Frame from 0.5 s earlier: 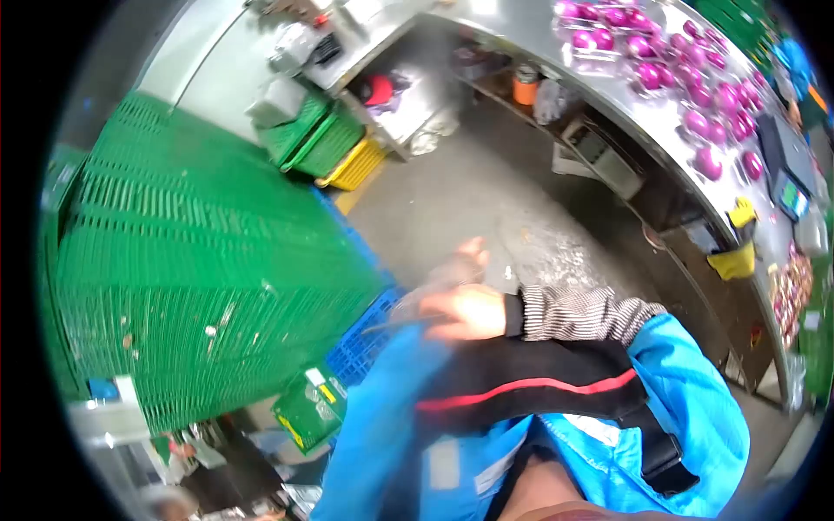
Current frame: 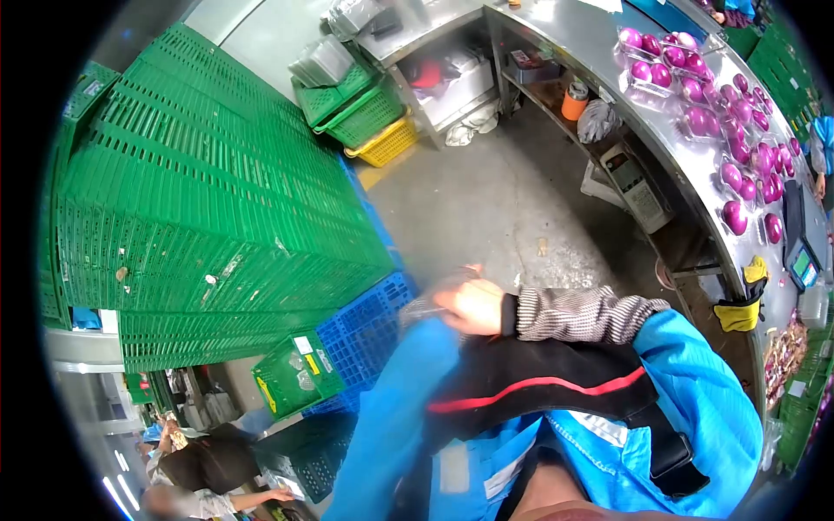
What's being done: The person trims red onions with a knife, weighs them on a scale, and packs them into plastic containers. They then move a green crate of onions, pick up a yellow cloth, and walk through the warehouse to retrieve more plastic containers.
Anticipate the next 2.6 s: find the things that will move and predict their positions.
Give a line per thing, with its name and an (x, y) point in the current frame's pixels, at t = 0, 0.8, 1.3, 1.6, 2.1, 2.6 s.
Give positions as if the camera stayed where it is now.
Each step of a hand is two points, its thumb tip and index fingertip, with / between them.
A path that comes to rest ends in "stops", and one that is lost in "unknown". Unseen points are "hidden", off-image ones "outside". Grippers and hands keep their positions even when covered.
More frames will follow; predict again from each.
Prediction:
dark-bladed knife: (420, 313) (340, 381) (521, 329) (548, 377) (598, 394) hidden
left hand: (480, 288)/(473, 273) (372, 202)/(379, 204) (455, 325)/(455, 319) (430, 325)/(426, 321) (494, 334)/(489, 327) (580, 355)/(576, 343)
right hand: (443, 315)/(443, 307) (372, 394)/(373, 381) (522, 345)/(528, 344) (540, 392)/(546, 392) (587, 405)/(589, 404) (589, 431)/(587, 434)

